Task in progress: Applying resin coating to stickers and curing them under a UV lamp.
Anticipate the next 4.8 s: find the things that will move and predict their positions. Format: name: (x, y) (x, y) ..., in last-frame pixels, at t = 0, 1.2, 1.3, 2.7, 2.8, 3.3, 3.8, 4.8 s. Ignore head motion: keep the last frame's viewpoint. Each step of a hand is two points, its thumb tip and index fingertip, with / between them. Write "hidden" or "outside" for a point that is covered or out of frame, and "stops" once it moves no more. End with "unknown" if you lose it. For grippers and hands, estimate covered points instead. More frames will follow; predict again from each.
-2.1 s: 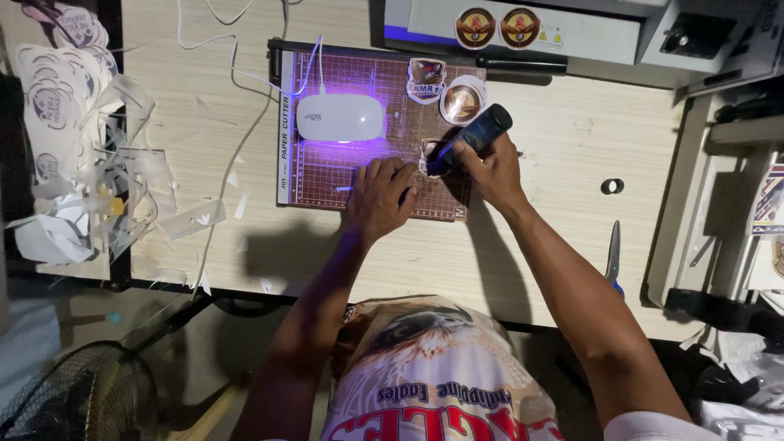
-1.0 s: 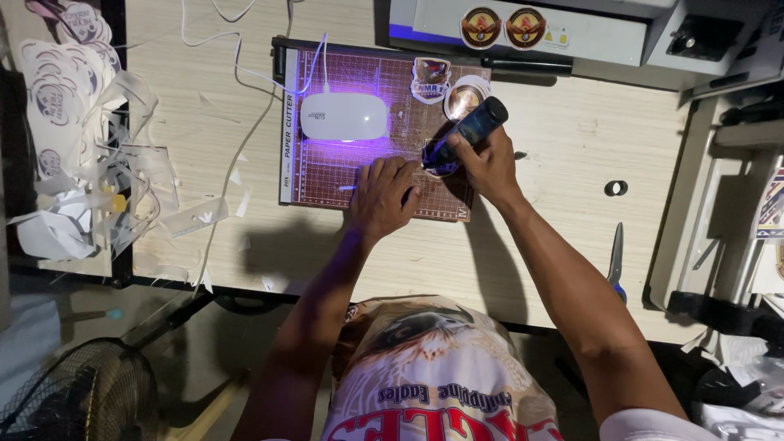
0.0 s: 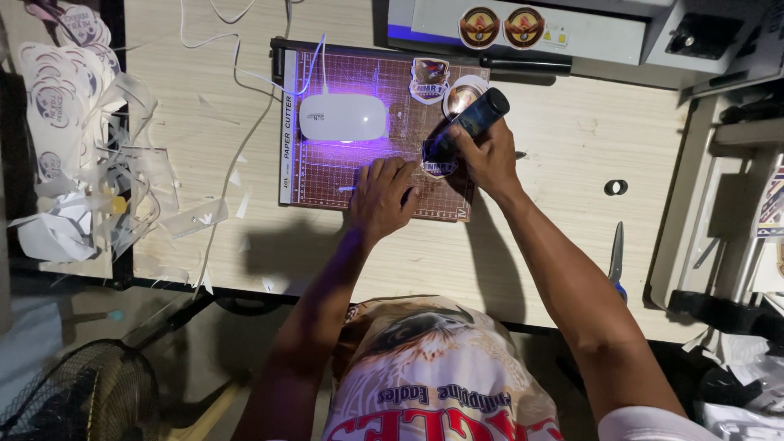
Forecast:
dark resin squeeze bottle: (470, 124) (472, 123) (473, 121) (475, 119) (474, 120) (473, 123) (475, 120) (556, 149)
right hand: (453, 129)/(465, 121) (455, 129)/(468, 121) (454, 126)/(468, 118) (459, 123)/(472, 118) (457, 124)/(472, 117) (455, 127)/(467, 120) (457, 125)/(469, 119) (573, 139)/(544, 147)

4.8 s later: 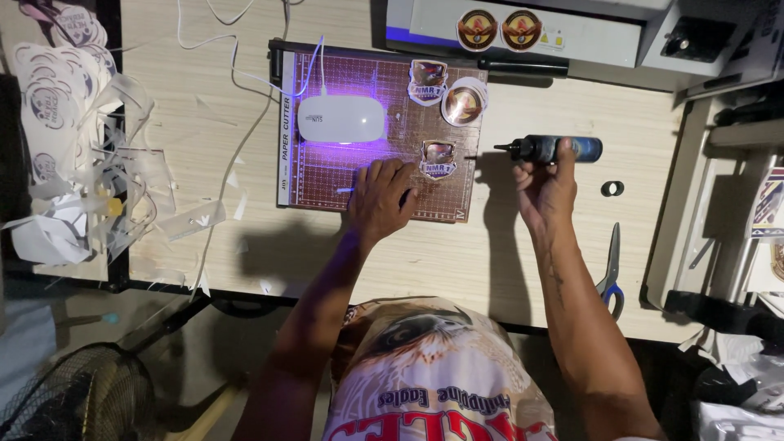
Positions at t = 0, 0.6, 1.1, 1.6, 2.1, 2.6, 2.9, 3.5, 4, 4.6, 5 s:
dark resin squeeze bottle: (554, 149) (544, 130) (491, 122) (485, 115) (481, 115) (485, 117) (488, 119) (483, 119) stops
right hand: (571, 140)/(541, 148) (532, 131)/(536, 118) (473, 130)/(489, 126) (472, 118)/(481, 117) (466, 119)/(477, 116) (472, 119)/(481, 118) (472, 124)/(482, 122) (468, 124)/(479, 117) (468, 122)/(480, 122) stops

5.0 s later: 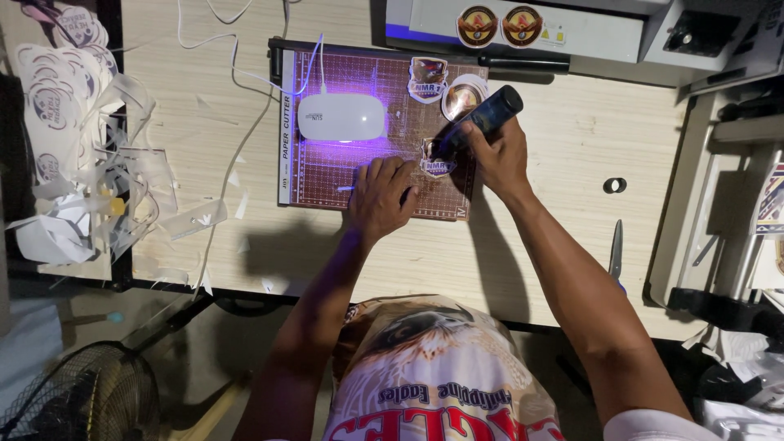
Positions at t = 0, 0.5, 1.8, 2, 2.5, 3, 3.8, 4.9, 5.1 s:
right hand: (466, 125)/(476, 123) (461, 127)/(473, 125) (455, 136)/(466, 126) (458, 135)/(470, 127) (459, 138)/(471, 130) (464, 136)/(476, 132) (464, 138)/(476, 132) (475, 133)/(487, 133) (476, 133)/(488, 131)

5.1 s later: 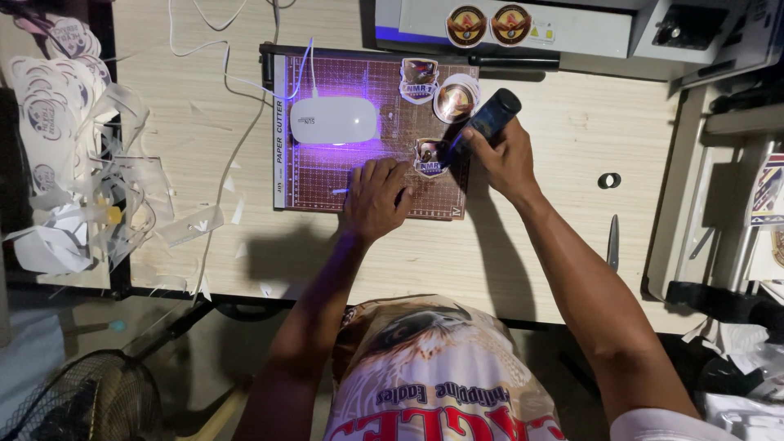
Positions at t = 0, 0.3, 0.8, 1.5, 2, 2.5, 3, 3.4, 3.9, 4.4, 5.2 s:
dark resin squeeze bottle: (483, 125) (486, 124) (487, 123) (490, 118) (486, 117) (480, 118) (471, 121) (468, 119) (470, 118) (470, 117) (482, 113)
right hand: (467, 131)/(479, 129) (470, 130)/(483, 128) (471, 128)/(484, 127) (475, 120)/(486, 120) (468, 125)/(481, 123) (463, 127)/(475, 121) (455, 127)/(467, 117) (451, 127)/(462, 115) (454, 125)/(465, 114) (454, 123)/(466, 116) (466, 119)/(477, 118)

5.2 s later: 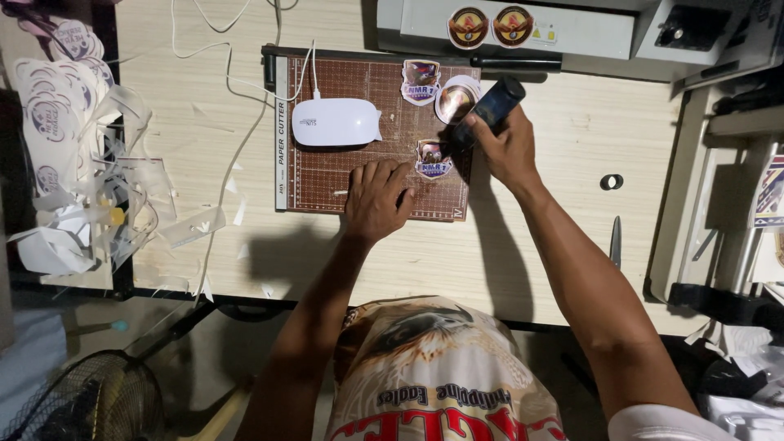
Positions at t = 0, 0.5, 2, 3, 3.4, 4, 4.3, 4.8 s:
dark resin squeeze bottle: (486, 113) (490, 116) (431, 134) (393, 140) (395, 139) (397, 137) stops
left hand: (410, 190)/(408, 164) (411, 190)/(409, 163) (444, 163)/(425, 139) (416, 149)/(399, 129) (421, 149)/(405, 128) (422, 146)/(406, 129) (423, 151)/(408, 130) (427, 151)/(412, 131)
right hand: (469, 119)/(481, 117) (478, 117)/(487, 116) (424, 169)/(442, 125) (504, 146)/(495, 146) stops

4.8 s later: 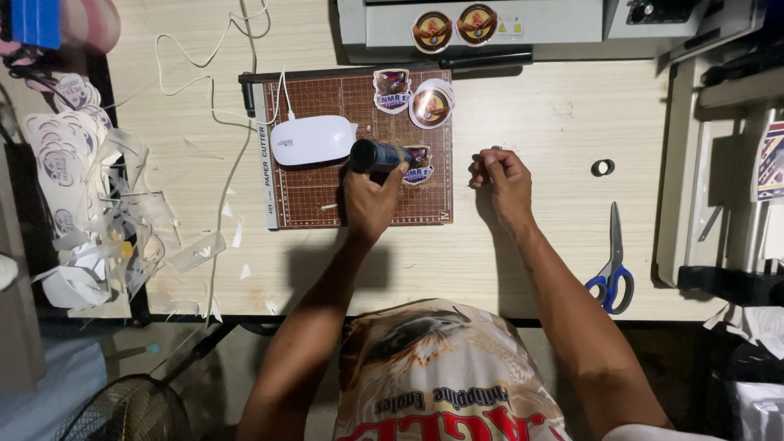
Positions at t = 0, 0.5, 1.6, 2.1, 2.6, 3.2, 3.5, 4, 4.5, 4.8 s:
dark resin squeeze bottle: (379, 156) (381, 152) (388, 147) (409, 146) (459, 118) (440, 117) (434, 115) (433, 113) (431, 116) (429, 119)
left hand: (404, 165)/(388, 148) (407, 163)/(389, 150) (415, 160)/(395, 149) (426, 166)/(406, 135) (371, 182)/(369, 171) stops
right hand: (488, 154)/(481, 154) (488, 155)/(479, 156) (486, 154)/(483, 149) (413, 175)/(416, 127) (444, 128)/(457, 113) (423, 128)/(430, 117) (415, 128)/(425, 112) (411, 126)/(423, 111) (410, 128)/(421, 111) (409, 132)/(421, 118)

